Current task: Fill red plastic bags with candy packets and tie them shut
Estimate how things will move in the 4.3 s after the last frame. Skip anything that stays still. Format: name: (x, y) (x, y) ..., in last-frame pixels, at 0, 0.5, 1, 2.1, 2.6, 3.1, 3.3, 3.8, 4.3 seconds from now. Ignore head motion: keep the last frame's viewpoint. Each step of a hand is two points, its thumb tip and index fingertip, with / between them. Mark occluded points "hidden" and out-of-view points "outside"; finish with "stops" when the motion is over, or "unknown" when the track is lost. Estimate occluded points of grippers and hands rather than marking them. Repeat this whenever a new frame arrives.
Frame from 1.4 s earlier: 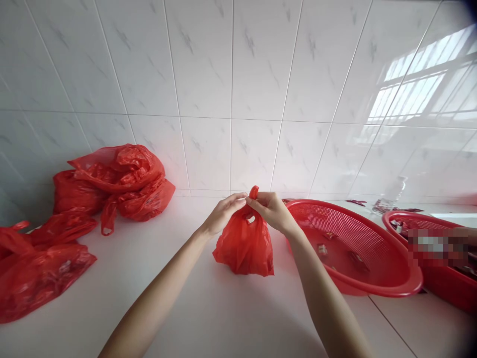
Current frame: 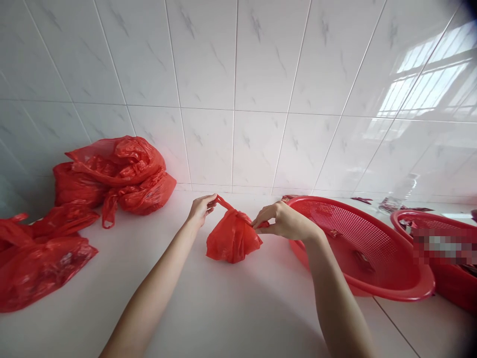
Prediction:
red plastic bag with candy: (233, 237) (236, 236) (243, 240) (237, 222) (217, 218) (101, 228) stops
left hand: (220, 195)/(217, 198) (218, 183)/(217, 188) (249, 207)/(249, 190) (238, 192)/(241, 196) (217, 187)/(217, 193) (100, 179)/(95, 174) (105, 187)/(94, 177) (181, 213)/(182, 206) (219, 230)/(221, 226)
right hand: (257, 232)/(252, 233) (258, 214)/(256, 218) (252, 197)/(251, 204) (246, 209)/(252, 218) (256, 208)/(250, 202) (290, 194)/(284, 188) (300, 189)/(295, 183) (346, 176)/(339, 173) (292, 206)/(284, 202)

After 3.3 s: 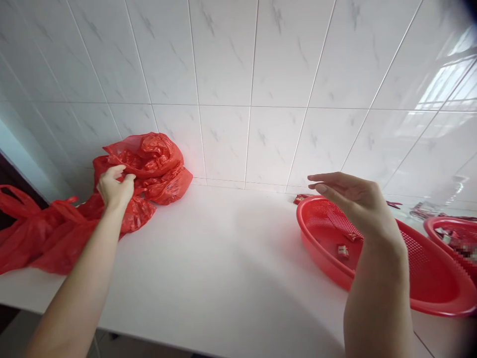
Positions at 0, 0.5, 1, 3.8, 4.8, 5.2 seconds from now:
red plastic bag: (154, 150) (154, 150) (154, 150) (135, 116) (261, 228) (256, 227)
left hand: (134, 177)/(125, 168) (197, 204)/(198, 198) (231, 224)/(233, 219) (118, 113)/(119, 102) (247, 226)/(250, 208) (218, 211)/(223, 206)
right hand: (317, 186)/(312, 180) (370, 174)/(363, 171) (308, 202)/(300, 198) (224, 333)/(224, 330) (284, 231)/(281, 218) (277, 236)/(279, 231)

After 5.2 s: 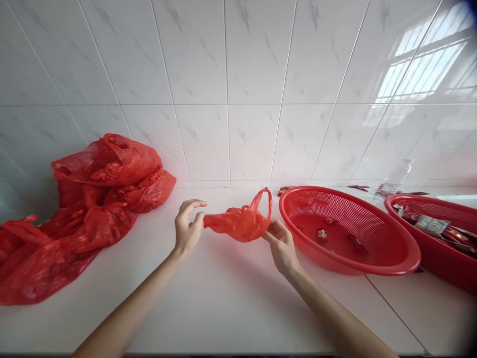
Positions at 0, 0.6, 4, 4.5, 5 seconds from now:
red plastic bag: (242, 223) (245, 227) (241, 232) (236, 242) (237, 241)
left hand: (202, 212)/(207, 207) (244, 266)/(247, 267) (213, 241)/(229, 226) (215, 221)/(221, 223) (216, 248)/(208, 248)
right hand: (261, 229)/(263, 224) (257, 231)/(257, 234) (245, 235)/(246, 243) (260, 249)/(262, 250) (266, 258)/(272, 262)

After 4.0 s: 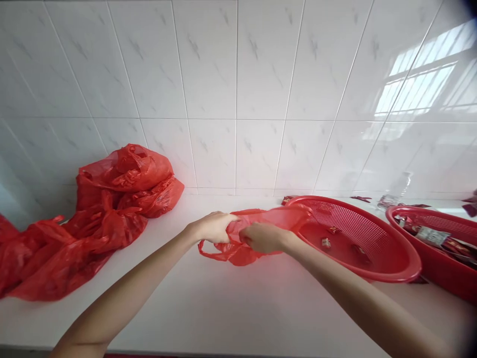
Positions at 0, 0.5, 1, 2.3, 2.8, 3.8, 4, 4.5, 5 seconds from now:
red plastic bag: (250, 237) (244, 246) (244, 246) (246, 262) (248, 256) (245, 252) (244, 253) (244, 249) (246, 246)
left hand: (224, 243)/(238, 231) (225, 226)/(230, 227) (224, 252)/(216, 252) (218, 271)/(225, 247) (231, 251)/(226, 250) (228, 263)/(234, 255) (225, 266)/(231, 253) (231, 261)/(229, 253) (232, 249)/(232, 251)
right hand: (253, 239)/(254, 247) (267, 255)/(268, 255) (273, 263)/(278, 267) (275, 282)/(262, 250) (272, 263)/(264, 259) (270, 270)/(269, 260) (268, 270)/(270, 257) (266, 254)/(268, 255) (270, 251)/(270, 253)

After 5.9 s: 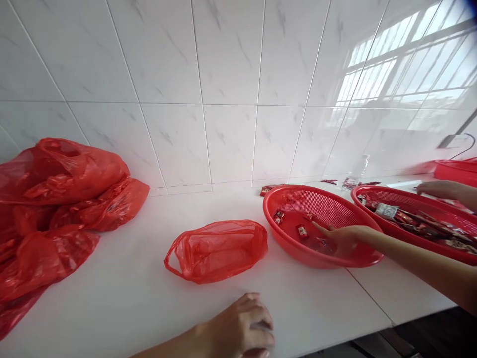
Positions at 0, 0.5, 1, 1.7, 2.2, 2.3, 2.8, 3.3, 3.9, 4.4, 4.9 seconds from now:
handful of red candy packets: hidden (286, 221) (285, 217) (284, 212) (281, 190) (268, 198) (230, 248) (231, 252) (217, 256) (224, 255) (224, 255)
left hand: outside/(272, 350) (270, 345)/(270, 346) (271, 345)/(271, 344) (270, 344)/(272, 345) (251, 300)/(262, 293) (244, 287)/(254, 272) (242, 294)/(251, 275) (240, 295)/(253, 279) (239, 283)/(254, 269) (186, 234)/(187, 225) (173, 230)/(172, 223)

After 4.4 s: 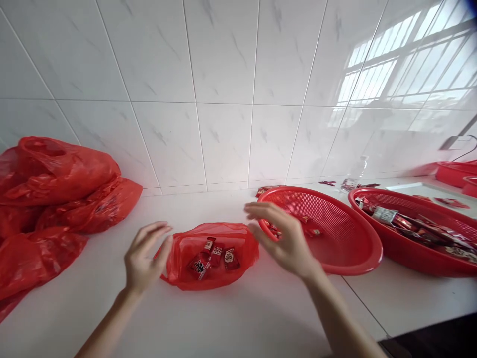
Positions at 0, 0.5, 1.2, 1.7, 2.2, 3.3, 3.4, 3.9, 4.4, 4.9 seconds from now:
red plastic bag: (210, 256) (210, 256) (210, 256) (210, 256) (213, 259) (194, 241) (187, 249) (201, 258) (205, 239) (214, 224)
small red candy packet: hidden hidden (272, 218) (203, 247) hidden hidden hidden hidden hidden hidden
left hand: (171, 238)/(173, 229) (160, 233)/(160, 226) (165, 235)/(167, 229) (172, 238)/(172, 229) (177, 262)/(184, 244) (154, 187)/(165, 178) (168, 183)/(176, 174) (221, 204)/(231, 192) (215, 179)/(222, 179) (197, 178)/(204, 165)
right hand: (254, 226)/(244, 215) (277, 230)/(274, 229) (273, 221)/(277, 221) (214, 232)/(215, 220) (243, 266)/(244, 259) (242, 192)/(236, 185) (238, 193)/(234, 184) (227, 184)/(225, 178) (223, 180)/(219, 170) (231, 172)/(227, 181)

